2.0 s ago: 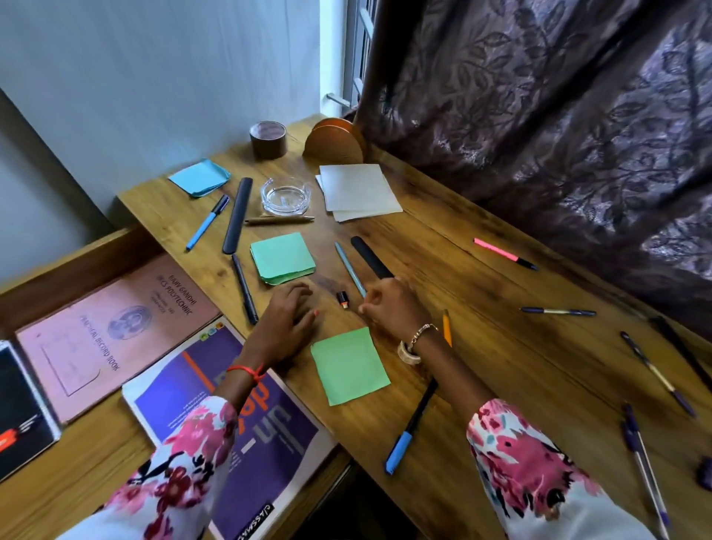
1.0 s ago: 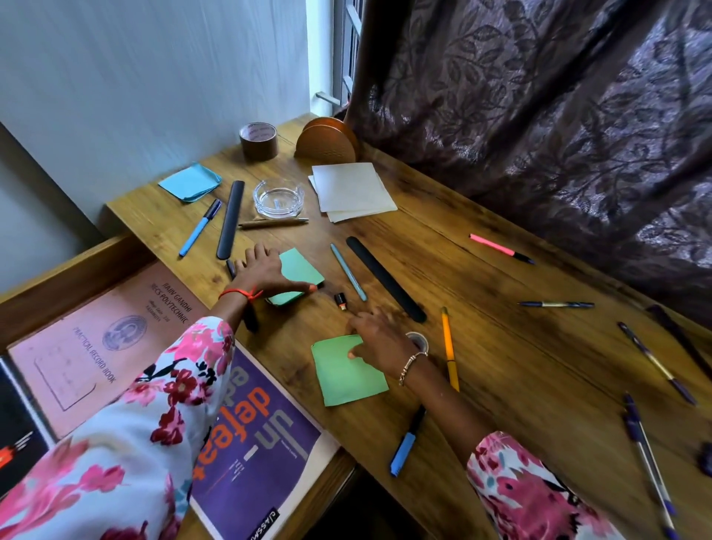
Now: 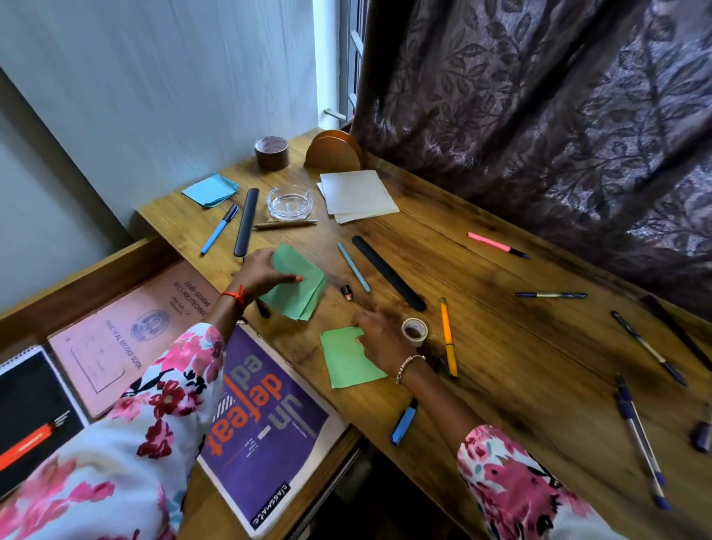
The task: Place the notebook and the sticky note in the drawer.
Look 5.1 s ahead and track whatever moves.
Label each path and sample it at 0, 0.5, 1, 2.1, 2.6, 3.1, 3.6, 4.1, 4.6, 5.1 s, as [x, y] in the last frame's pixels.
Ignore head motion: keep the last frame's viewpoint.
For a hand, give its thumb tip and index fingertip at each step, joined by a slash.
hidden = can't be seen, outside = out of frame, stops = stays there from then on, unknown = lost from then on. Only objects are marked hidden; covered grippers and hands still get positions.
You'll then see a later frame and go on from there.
green sticky note pad: [293, 283] [222, 412] outside outside outside [69, 422] [115, 438] stops
green sticky note pad: [353, 356] [308, 408] outside [79, 539] [59, 510] [67, 514] stops
left hand: [301, 278]/[290, 263] [225, 399]/[222, 389] [159, 529]/[155, 498] outside outside [53, 414]/[80, 384] [91, 425]/[117, 407] [88, 380]/[112, 365] [108, 284]/[124, 249] [116, 281]/[127, 249]
right hand: [360, 336]/[357, 329] [331, 397]/[321, 375] [191, 535]/[183, 516] [84, 528]/[95, 505] [67, 496]/[72, 484] [101, 437]/[117, 429] [128, 457]/[150, 446] [137, 434]/[144, 439] [149, 236]/[159, 238] [188, 213]/[204, 207]

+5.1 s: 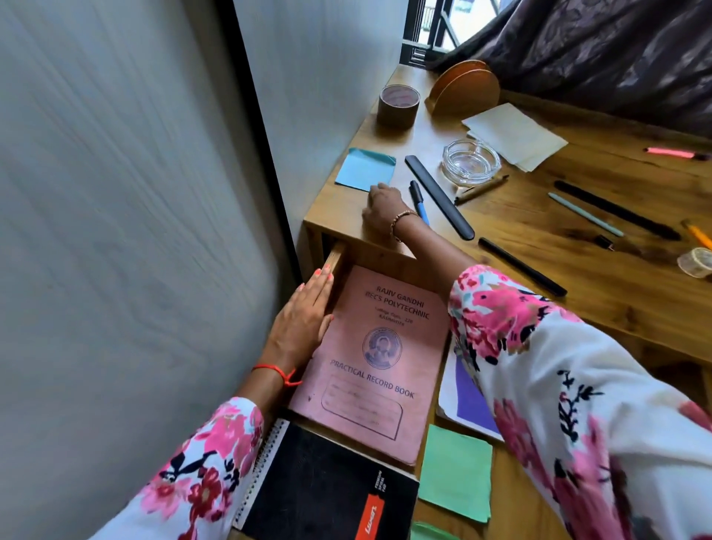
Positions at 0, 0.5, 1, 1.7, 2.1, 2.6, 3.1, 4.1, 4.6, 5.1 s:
blue sticky note pad: [366, 169] [363, 231] [528, 435] [529, 498] [534, 500] stops
long flat black strip: [439, 197] [439, 197] [439, 197] [439, 197] [439, 197] [439, 197] [436, 194] [471, 190] [550, 489] outside
left hand: [330, 313]/[328, 270] [327, 316]/[328, 278] [343, 328]/[349, 301] [497, 506]/[509, 461] [458, 475]/[466, 434] [382, 350]/[389, 315] [347, 315]/[355, 282] [349, 317]/[355, 289] [437, 399]/[443, 362] outside/[600, 537]
right hand: [368, 206]/[373, 193] [390, 246]/[385, 249] [567, 485]/[566, 480] outside outside/[554, 538] [540, 360]/[539, 360] [455, 226]/[468, 226] [489, 244]/[490, 240] outside outside

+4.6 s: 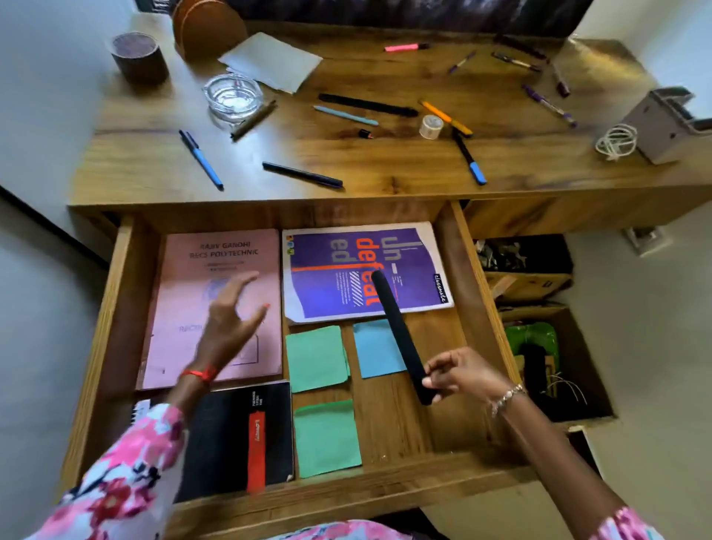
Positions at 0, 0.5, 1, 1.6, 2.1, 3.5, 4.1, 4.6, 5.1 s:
long flat black strip: [402, 336] [431, 377] stops
long flat black strip: [368, 105] [368, 105] [368, 105] [368, 105] [363, 100] [460, 322] [460, 366] [462, 362] [464, 373]
left hand: [267, 308]/[260, 277] [410, 387]/[410, 341] [386, 374]/[386, 331] [306, 180]/[269, 155] [302, 187]/[265, 144] [342, 278]/[326, 235] [333, 315]/[327, 277] [322, 299]/[314, 261] [301, 214]/[253, 179]
right hand: [426, 388]/[425, 379] [448, 429]/[450, 420] [451, 416]/[458, 412] [405, 169]/[401, 174] [384, 109]/[378, 105] [461, 349]/[463, 342] [463, 379]/[461, 374] [450, 364]/[454, 366] [433, 174]/[437, 178]

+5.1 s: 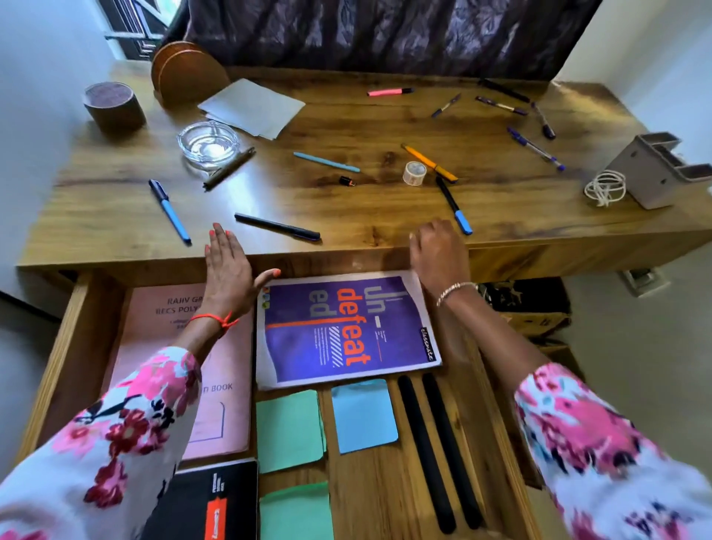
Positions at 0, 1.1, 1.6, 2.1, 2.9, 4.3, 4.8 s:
small white tape roll: [414, 173] [377, 399] [352, 483] stops
small black and orange sharpener: [346, 180] [346, 180] [346, 180] [346, 180] [354, 213] [389, 516] [389, 516]
right hand: [415, 231]/[421, 232] [374, 415]/[380, 389] [347, 501]/[346, 464] [353, 281]/[354, 280] [360, 212]/[351, 211] outside/[383, 518] [385, 534]/[390, 513]

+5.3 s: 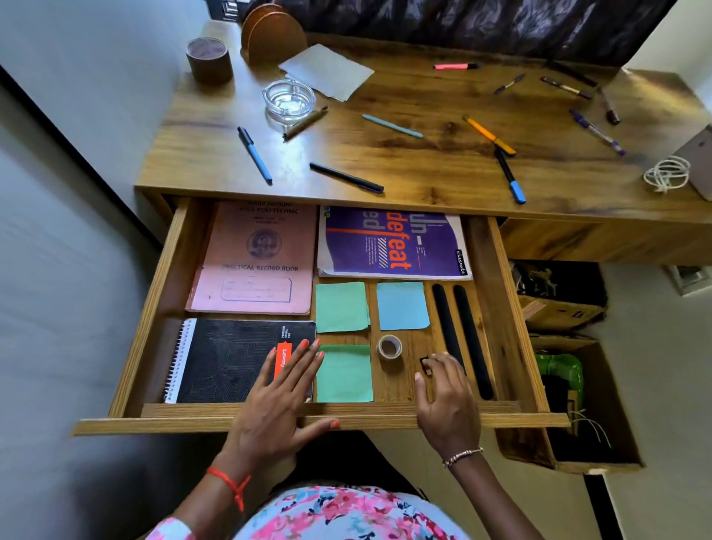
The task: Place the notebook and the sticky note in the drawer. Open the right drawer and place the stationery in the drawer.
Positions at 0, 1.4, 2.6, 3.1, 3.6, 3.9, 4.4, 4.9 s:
wooden desk drawer: [334, 301] [330, 259] [333, 266] [310, 261] stops
left hand: [338, 416]/[316, 355] [343, 247]/[327, 199] [339, 196]/[332, 192] [340, 192]/[334, 190] [395, 193]/[395, 176] [470, 198]/[468, 180] [594, 213]/[587, 185] [617, 225]/[612, 194]
right hand: [418, 382]/[425, 367] [374, 250]/[401, 201] [377, 200]/[398, 193] [378, 199]/[399, 190] [405, 219]/[418, 190] [495, 212]/[516, 183] [635, 235]/[645, 210] [644, 238]/[646, 219]

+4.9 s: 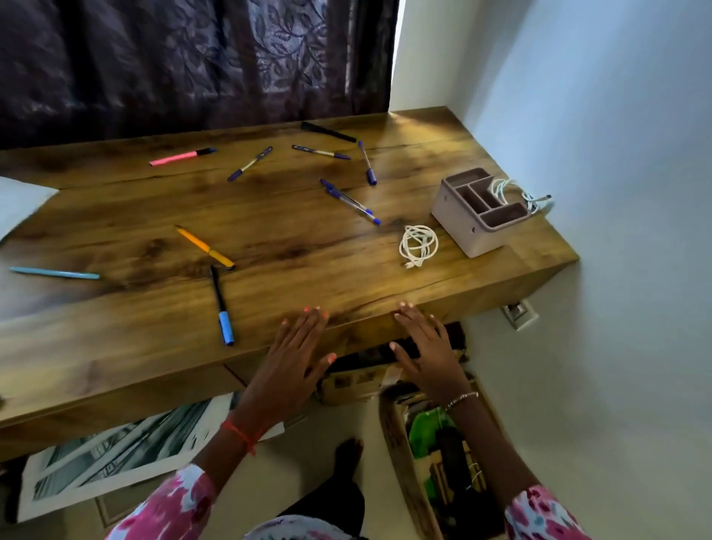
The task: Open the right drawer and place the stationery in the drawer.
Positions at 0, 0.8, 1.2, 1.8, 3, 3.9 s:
wooden desk drawer: [406, 323] [407, 327] [409, 338] [466, 429] [496, 518] outside
left hand: [335, 353]/[326, 309] [316, 367]/[321, 358] [332, 410]/[331, 404] outside/[454, 524] outside outside
right hand: [392, 342]/[394, 312] [418, 338]/[424, 327] [436, 374]/[441, 367] [563, 471]/[554, 434] outside outside

